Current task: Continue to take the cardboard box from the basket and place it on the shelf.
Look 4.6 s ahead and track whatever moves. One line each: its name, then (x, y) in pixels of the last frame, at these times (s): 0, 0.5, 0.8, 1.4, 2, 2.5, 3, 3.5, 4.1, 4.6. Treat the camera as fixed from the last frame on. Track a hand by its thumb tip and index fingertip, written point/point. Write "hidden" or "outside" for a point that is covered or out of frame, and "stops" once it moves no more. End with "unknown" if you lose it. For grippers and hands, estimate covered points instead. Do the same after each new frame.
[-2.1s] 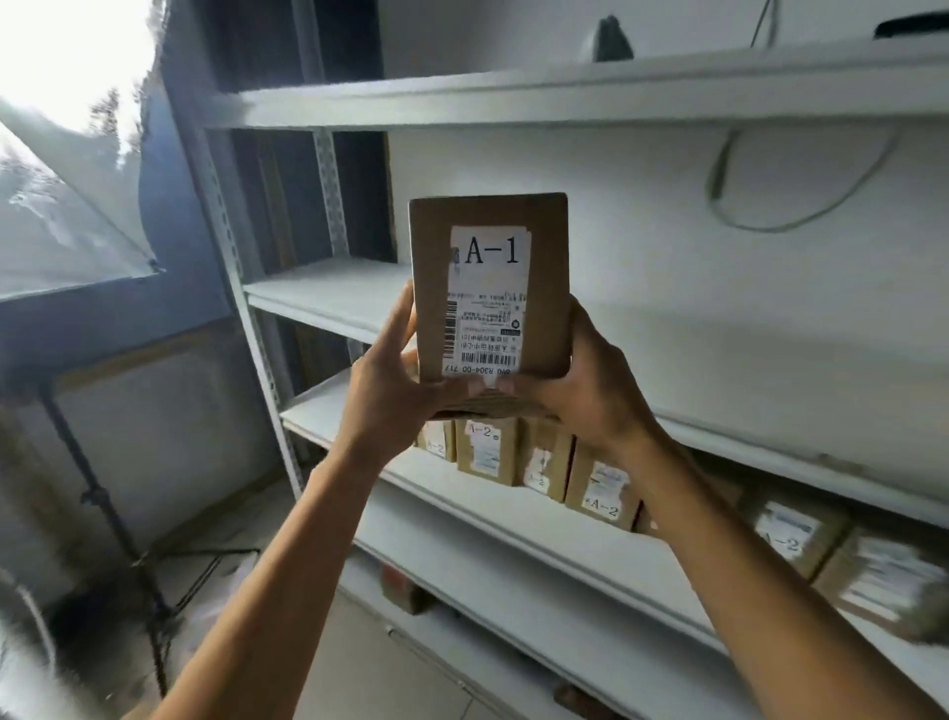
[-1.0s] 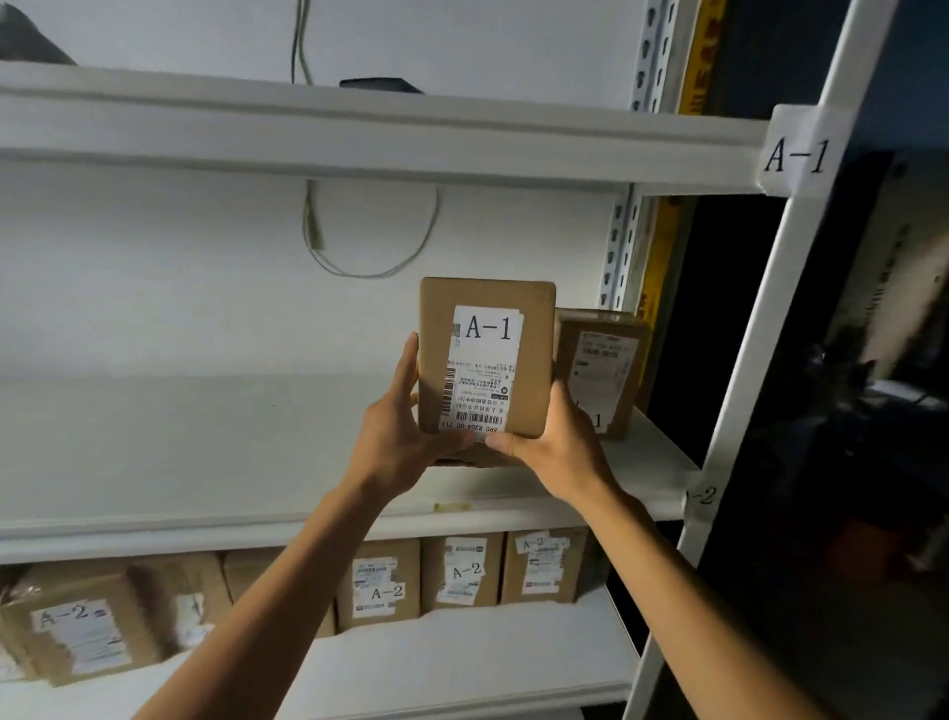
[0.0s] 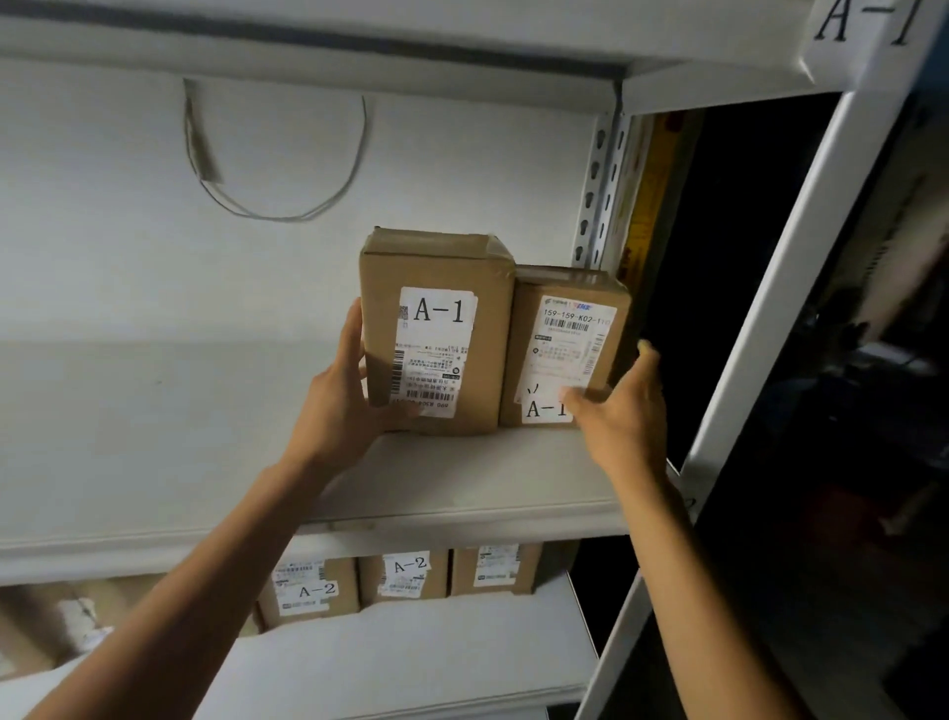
left hand: (414, 411)/(367, 302) (426, 409)/(372, 302) (409, 431)/(388, 356) outside unknown
right hand: (563, 391)/(627, 353) (552, 391)/(602, 349) (532, 424)/(558, 376) outside unknown

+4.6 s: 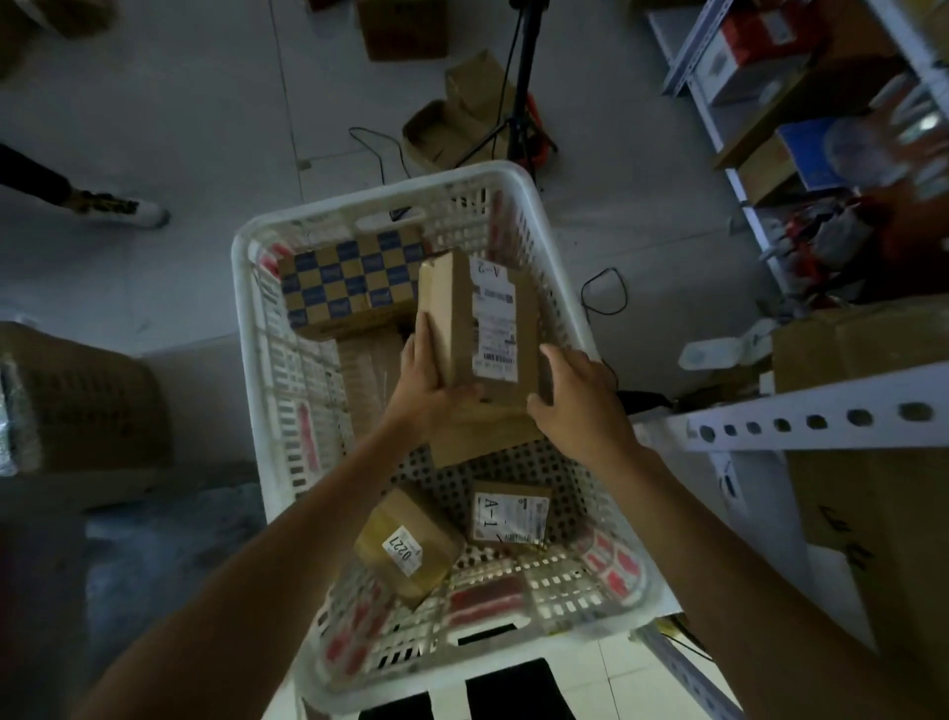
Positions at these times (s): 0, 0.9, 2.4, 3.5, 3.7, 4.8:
brown cardboard box with A-2 label: (479, 330) (462, 434) (457, 451) hidden hidden hidden
left hand: (489, 385)/(417, 312) (425, 468)/(394, 426) (385, 685)/(325, 474) unknown
right hand: (528, 392)/(545, 342) (487, 425)/(508, 363) (371, 678)/(517, 544) unknown

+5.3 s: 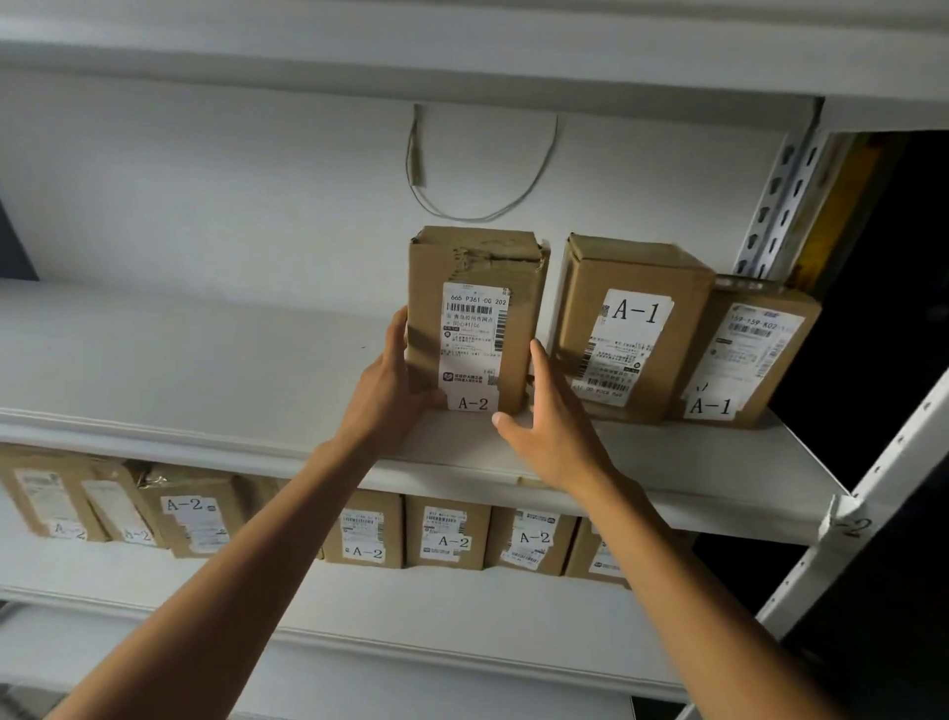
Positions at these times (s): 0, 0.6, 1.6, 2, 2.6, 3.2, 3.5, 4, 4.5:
right hand: (493, 411)/(536, 336) (496, 433)/(530, 361) outside unknown

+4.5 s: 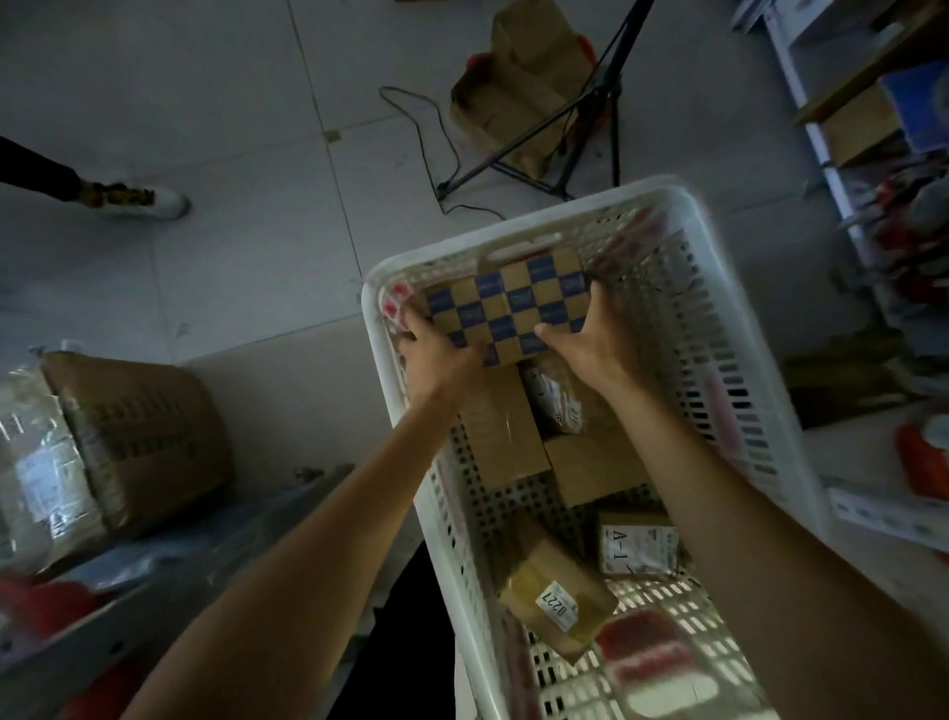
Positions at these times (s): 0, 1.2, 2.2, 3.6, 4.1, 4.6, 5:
blue checkered cardboard box: (504, 307) (646, 650) outside hidden hidden hidden hidden
left hand: (483, 343)/(409, 291) outside/(517, 678) outside unknown
right hand: (532, 322)/(577, 284) outside outside unknown

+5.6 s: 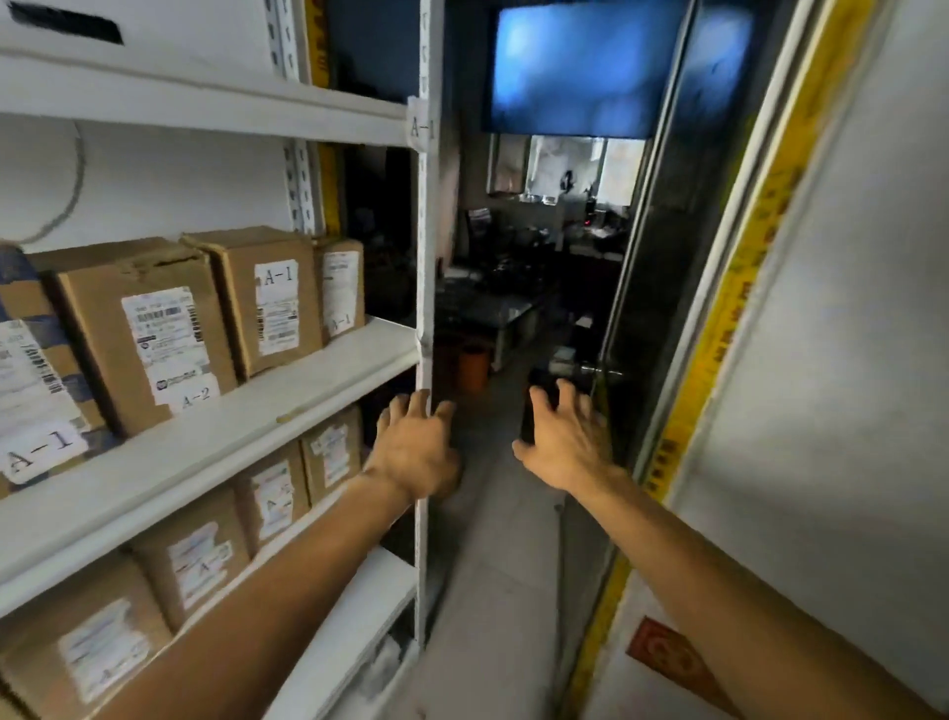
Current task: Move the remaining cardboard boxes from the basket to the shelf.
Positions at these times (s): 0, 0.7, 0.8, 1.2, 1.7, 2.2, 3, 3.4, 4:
left hand: (457, 452)/(450, 397) outside outside outside outside outside outside outside outside
right hand: (511, 440)/(537, 385) outside outside outside unknown

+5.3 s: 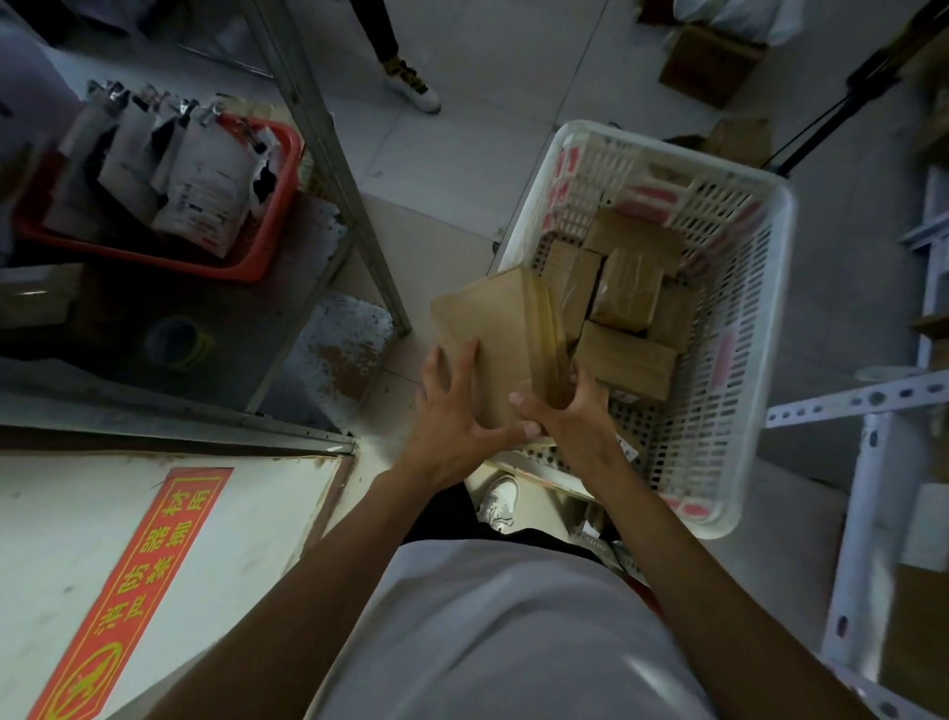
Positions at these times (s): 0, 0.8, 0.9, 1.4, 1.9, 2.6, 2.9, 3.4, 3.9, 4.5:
cardboard box with 0227 sticker and slanted A-1 label: (500, 344) (475, 355) (473, 353) (498, 366) (498, 365) (482, 366) (487, 368) (491, 367) (580, 650) hidden
left hand: (539, 431)/(476, 337) (542, 415)/(447, 334) (542, 409)/(448, 333) (467, 415)/(442, 352) (491, 375)/(467, 285) (460, 367)/(441, 288) (467, 360)/(426, 318) (433, 394)/(463, 322) (473, 652)/(590, 567) unknown
right hand: (505, 395)/(565, 356) (524, 382)/(514, 361) (523, 381)/(511, 359) (502, 412)/(527, 383) (497, 416)/(533, 365) (511, 379)/(525, 374) (513, 362)/(534, 387) (428, 395)/(520, 382) (476, 657)/(597, 708) unknown

